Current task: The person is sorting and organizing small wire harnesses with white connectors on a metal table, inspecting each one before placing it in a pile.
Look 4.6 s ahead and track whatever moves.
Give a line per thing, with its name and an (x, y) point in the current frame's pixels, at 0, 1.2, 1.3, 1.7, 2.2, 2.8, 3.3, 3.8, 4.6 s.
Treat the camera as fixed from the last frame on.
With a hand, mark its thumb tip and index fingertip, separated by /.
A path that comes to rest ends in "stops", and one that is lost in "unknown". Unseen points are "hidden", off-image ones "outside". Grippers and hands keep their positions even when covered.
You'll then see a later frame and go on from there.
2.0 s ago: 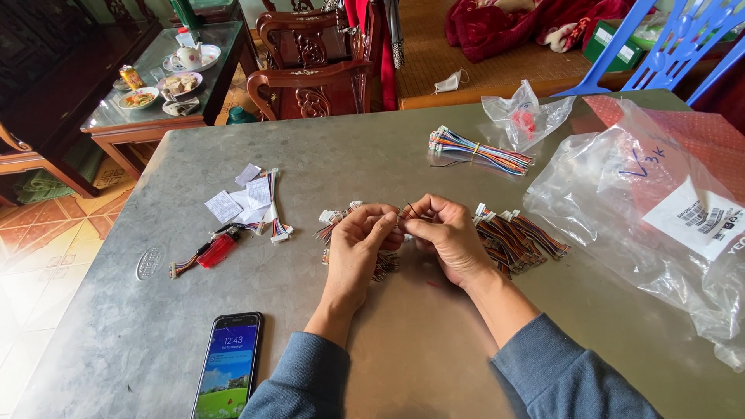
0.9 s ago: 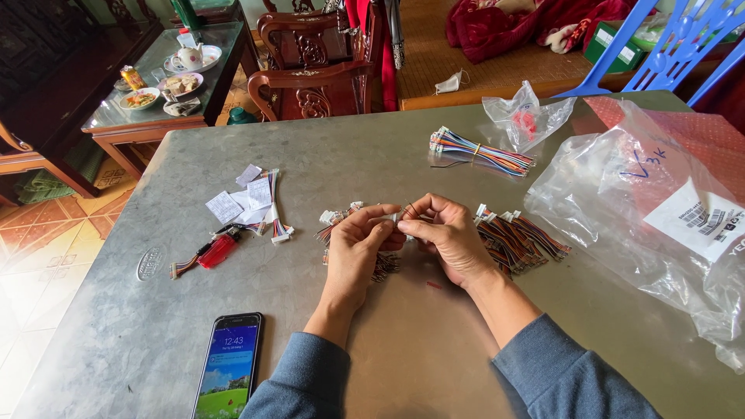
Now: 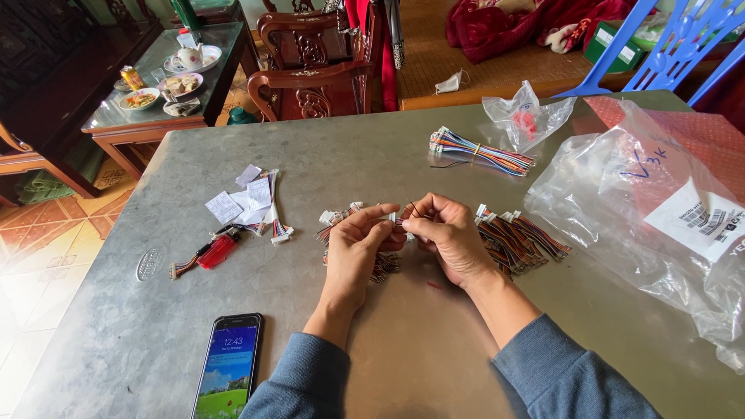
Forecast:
multicolored wire harness with white connector: (404, 216) (403, 217) (403, 217) (402, 216) (402, 216) (402, 216) (402, 215) (436, 210) hidden
left hand: (389, 224)/(396, 206) (390, 223)/(396, 206) (390, 223)/(396, 206) (390, 223)/(396, 205) (390, 224)/(396, 205) (390, 222)/(395, 207) (390, 225)/(399, 208) (325, 214)/(326, 197) (373, 228)/(373, 224)
right hand: (404, 223)/(412, 222) (404, 224)/(413, 224) (404, 224)/(413, 224) (404, 228)/(411, 226) (407, 216)/(413, 216) (404, 223)/(411, 225) (401, 221)/(409, 221) (437, 218)/(443, 217) (398, 224)/(391, 213)

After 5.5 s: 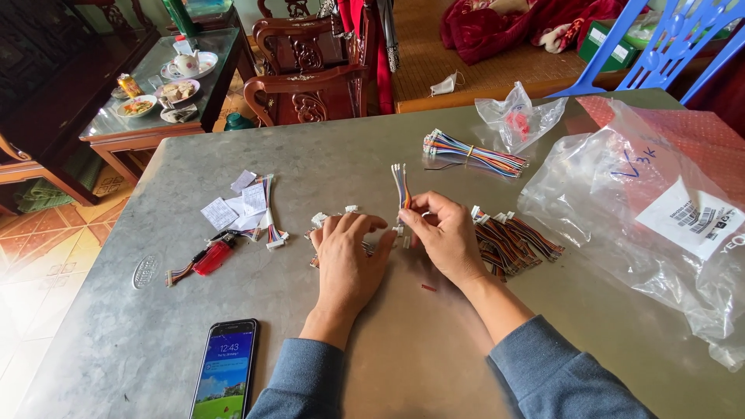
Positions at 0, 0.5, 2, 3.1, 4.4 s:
multicolored wire harness: (403, 196) (389, 208) (411, 210) (396, 217) (403, 212)
small white connector housing: hidden hidden (350, 210) (379, 215) (389, 223)
left hand: (394, 236)/(385, 231) (382, 223)/(384, 231) (354, 210)/(353, 202) (377, 221)/(381, 203) (385, 220)/(389, 214)
right hand: (402, 209)/(402, 210) (393, 212)/(394, 221) (403, 220)/(406, 217) (396, 230)/(399, 228) (395, 222)/(400, 219)

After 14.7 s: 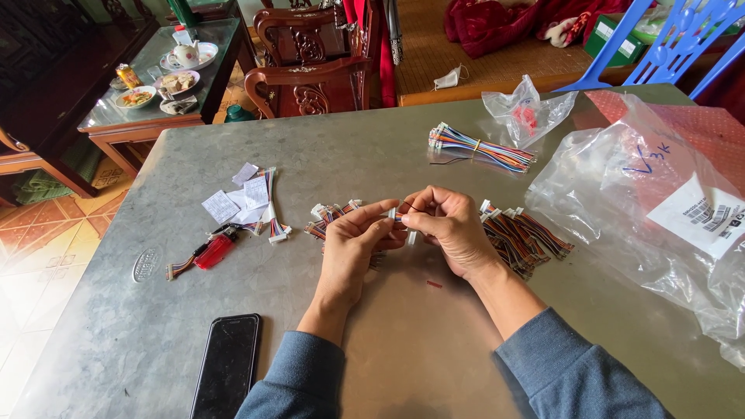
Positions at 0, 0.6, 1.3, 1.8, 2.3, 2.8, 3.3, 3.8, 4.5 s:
multicolored wire harness: (403, 212) (403, 213) (403, 215) (402, 215) (402, 215) (402, 214) (401, 215) (442, 209) hidden
small white connector housing: (392, 213) (392, 215) (394, 215) (393, 215) (393, 215) (392, 214) (393, 215) (427, 204) hidden
left hand: (390, 223)/(396, 201) (391, 224)/(396, 202) (392, 225)/(396, 202) (391, 223)/(396, 201) (390, 224)/(396, 202) (391, 224)/(396, 202) (391, 223)/(397, 203) (318, 223)/(313, 194) (308, 219)/(296, 192)
right hand: (402, 219)/(411, 216) (403, 212)/(412, 211) (406, 223)/(413, 220) (406, 223)/(413, 220) (407, 223)/(413, 219) (406, 223)/(413, 219) (402, 222)/(410, 219) (432, 211)/(437, 213) (372, 251)/(384, 233)

